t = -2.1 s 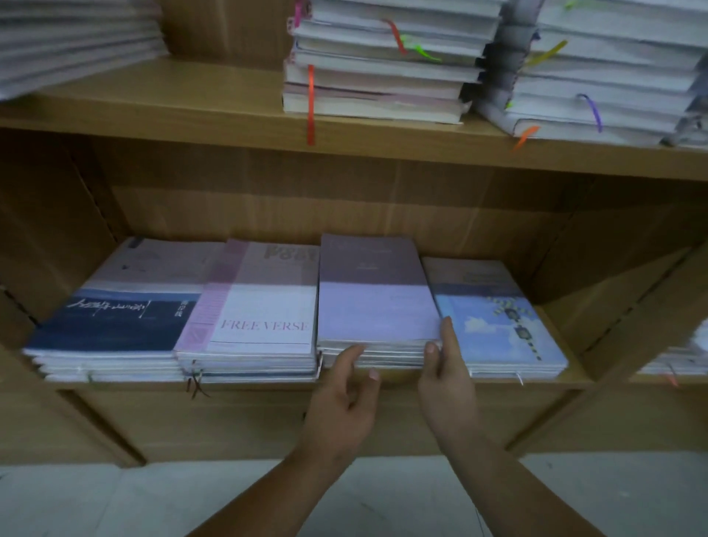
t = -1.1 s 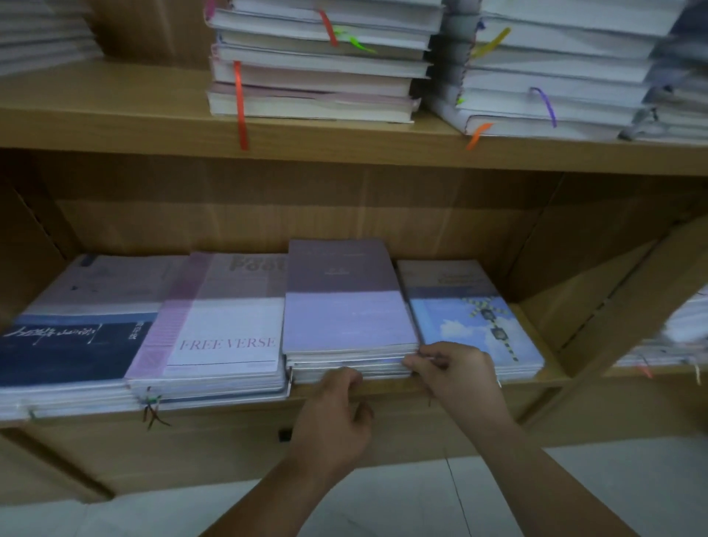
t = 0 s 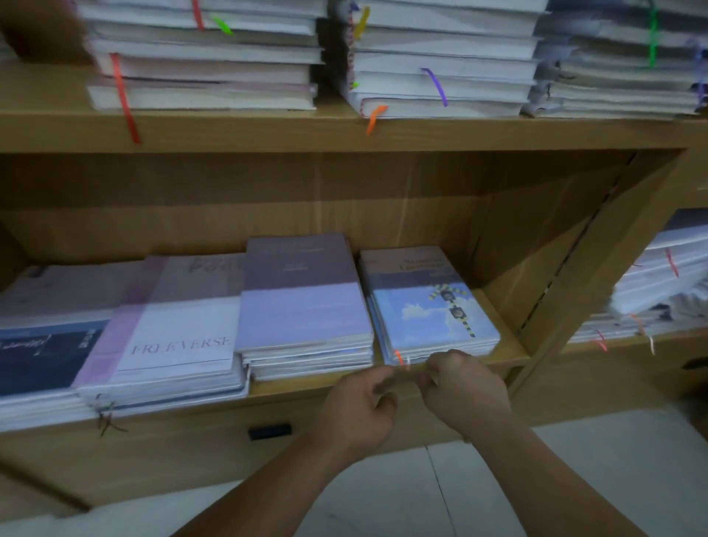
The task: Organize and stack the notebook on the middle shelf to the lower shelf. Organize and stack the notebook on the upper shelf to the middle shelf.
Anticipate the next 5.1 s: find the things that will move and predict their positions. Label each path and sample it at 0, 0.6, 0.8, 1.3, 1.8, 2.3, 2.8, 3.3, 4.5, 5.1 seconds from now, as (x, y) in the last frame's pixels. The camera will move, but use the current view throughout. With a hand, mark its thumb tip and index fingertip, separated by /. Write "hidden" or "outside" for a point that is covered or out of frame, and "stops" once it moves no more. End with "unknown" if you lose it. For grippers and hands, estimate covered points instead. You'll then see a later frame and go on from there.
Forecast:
left hand: (389, 394)/(408, 372) (167, 417)/(181, 423) (162, 413)/(167, 424) (93, 425)/(105, 425) outside outside (20, 435)/(36, 408) (139, 442)/(136, 389) unknown
right hand: (418, 374)/(431, 379) (189, 397)/(203, 410) (197, 404)/(195, 413) (128, 428)/(131, 409) (91, 465)/(88, 398) (8, 472)/outside (69, 436)/(62, 423) (140, 465)/(161, 401) outside outside

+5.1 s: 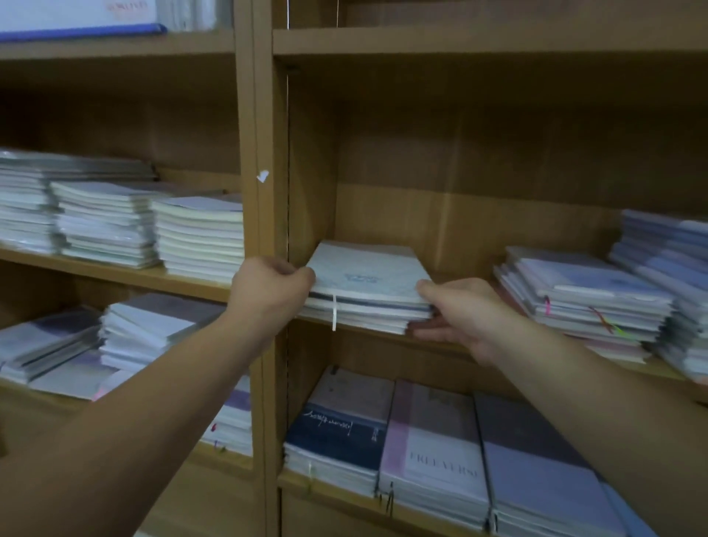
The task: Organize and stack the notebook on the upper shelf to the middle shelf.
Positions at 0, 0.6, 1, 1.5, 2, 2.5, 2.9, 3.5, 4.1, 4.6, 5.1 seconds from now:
plaid Dream Land notebook bundle: (365, 277) (375, 284) (382, 292) (534, 488) outside outside outside (696, 533) (682, 511) (677, 500) (677, 501)
left hand: (310, 267)/(304, 279) (323, 275)/(316, 298) (337, 303)/(330, 293) outside/(476, 458) outside/(643, 534) outside/(659, 523) outside/(660, 515) outside/(654, 520) outside outside outside
right hand: (414, 286)/(419, 296) (433, 292)/(430, 303) (444, 300)/(442, 292) (665, 522)/(661, 440) outside outside outside outside outside outside outside

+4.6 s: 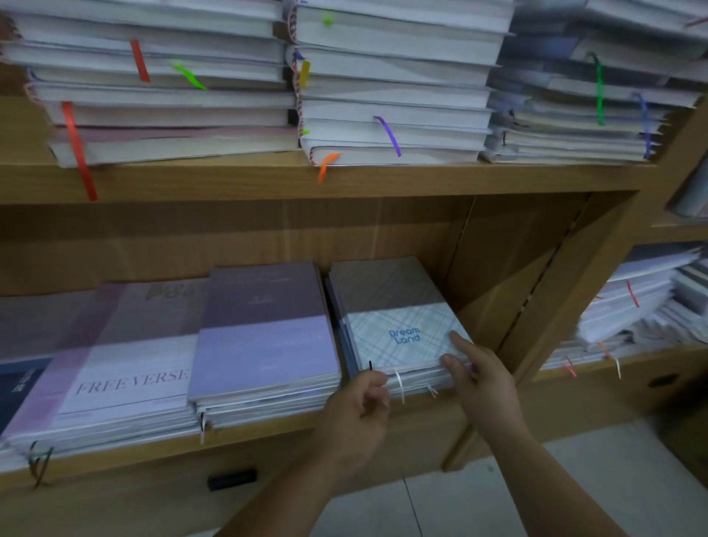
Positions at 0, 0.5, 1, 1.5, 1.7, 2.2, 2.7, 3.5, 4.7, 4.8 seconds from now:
left hand: (387, 389)/(389, 378) (374, 412)/(389, 381) (388, 403)/(358, 359) (404, 412)/(362, 354) (405, 425)/(360, 368) (351, 443)/(364, 425) (198, 425)/(180, 392) (126, 436)/(121, 385) unknown
right hand: (448, 359)/(453, 335) (446, 364)/(454, 336) (445, 365)/(466, 331) (444, 369)/(458, 336) (433, 382)/(458, 337) (433, 389)/(469, 334) (284, 395)/(303, 352) (217, 380)/(238, 348) outside unknown

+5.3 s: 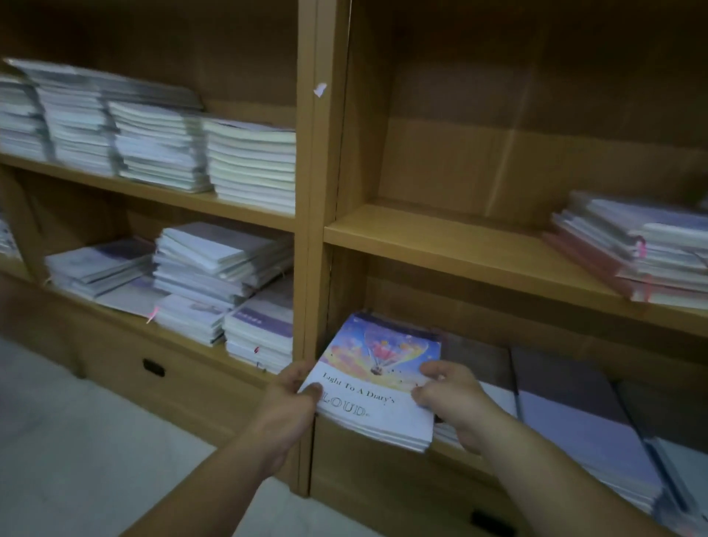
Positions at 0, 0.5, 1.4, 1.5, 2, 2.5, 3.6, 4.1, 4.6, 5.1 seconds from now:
hot-air balloon notebook bundle: (374, 376) (369, 361) (371, 352) (370, 352) (373, 352) (374, 350) outside stops
blue sky and cloud notebook: (647, 219) (647, 219) (647, 219) (647, 219) (647, 219) (647, 219) (647, 219) (647, 219) (659, 214) (702, 177)
pink panda notebook: (647, 244) (647, 244) (647, 244) (647, 244) (647, 244) (647, 244) (647, 244) (647, 244) (659, 242) (684, 264)
left hand: (316, 383)/(326, 366) (325, 371)/(310, 375) (346, 397)/(342, 370) (353, 399)/(339, 371) (341, 404)/(345, 387) (376, 408)/(372, 389) (614, 311)/(624, 305) (649, 220)/(652, 238) (664, 213)/(634, 223) (701, 206)/(666, 210)
right hand: (416, 400)/(419, 372) (372, 418)/(383, 377) (376, 385)/(387, 365) (374, 384)/(384, 365) (414, 371)/(411, 366) (404, 394)/(404, 384) outside outside outside outside

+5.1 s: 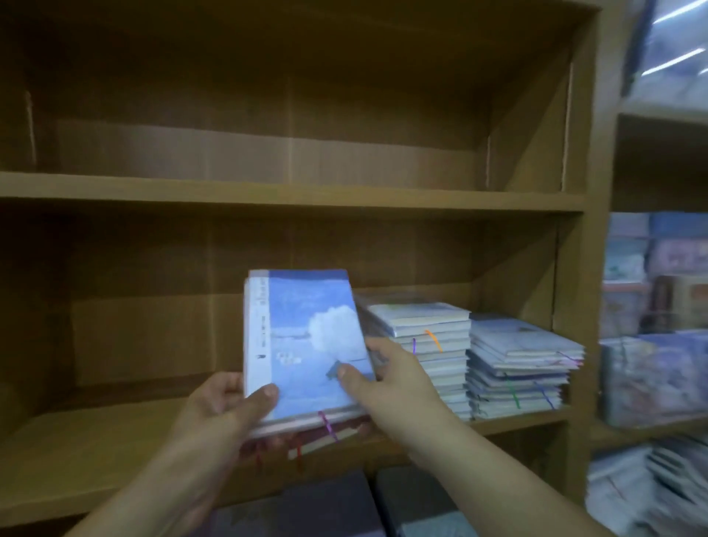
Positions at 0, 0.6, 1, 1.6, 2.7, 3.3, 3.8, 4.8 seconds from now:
blue sky and cloud notebook: (308, 341) (535, 308) (523, 319) (506, 333) stops
pink panda notebook: (304, 423) (394, 358) (413, 374) (307, 345) (304, 374) (277, 401) (253, 405) (252, 359)
notebook stack with red and green ribbons: (321, 443) (321, 443) (321, 443) (321, 443) (297, 420) (287, 478) (245, 518) (244, 279)
left hand: (279, 391)/(268, 393) (350, 376)/(351, 379) (363, 379)/(366, 389) (270, 358)/(278, 369) (298, 438)/(283, 436) (222, 403)/(225, 427) (196, 439)/(164, 378) (225, 402)/(180, 314)
right hand: (338, 367)/(343, 357) (608, 320)/(615, 294) (566, 313)/(556, 319) (518, 338)/(519, 346) (337, 401)/(331, 392) (318, 406)/(322, 392) (275, 424)/(301, 383) (267, 391)/(305, 305)

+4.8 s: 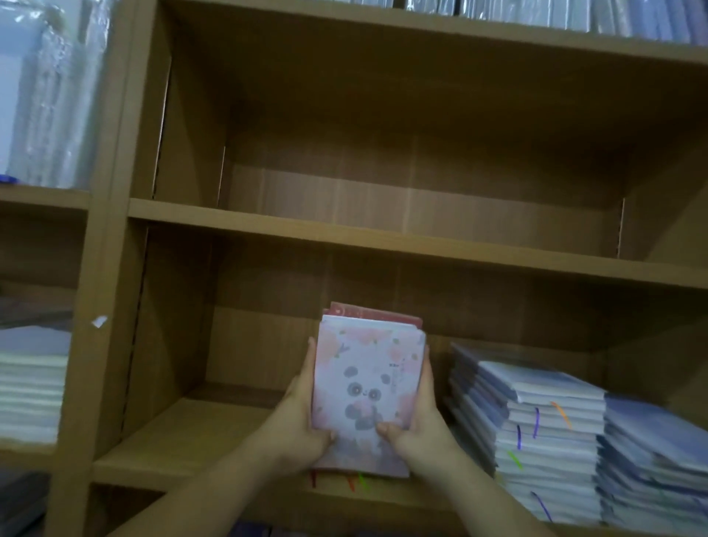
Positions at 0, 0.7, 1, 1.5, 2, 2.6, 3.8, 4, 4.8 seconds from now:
pink panda notebook: (367, 393) (367, 399) (368, 400) (367, 402) (368, 404) (365, 400) (209, 401) (189, 398) (169, 400)
notebook stack with red and green ribbons: (374, 317) (372, 325) (374, 326) (375, 324) (373, 327) (365, 325) (192, 487) (169, 467) (133, 468)
left hand: (337, 429)/(312, 338) (348, 398)/(307, 344) (349, 384)/(311, 333) (359, 369)/(312, 302) (357, 366)/(344, 313) (349, 410)/(309, 353) (180, 406)/(179, 384) (163, 395)/(153, 394) (110, 454)/(114, 399)
right hand: (376, 427)/(417, 349) (375, 403)/(436, 356) (377, 413)/(439, 361) (378, 404)/(428, 346) (369, 405)/(410, 345) (366, 423)/(420, 355) (224, 426)/(251, 378) (200, 415)/(207, 413) (155, 454)/(191, 401)

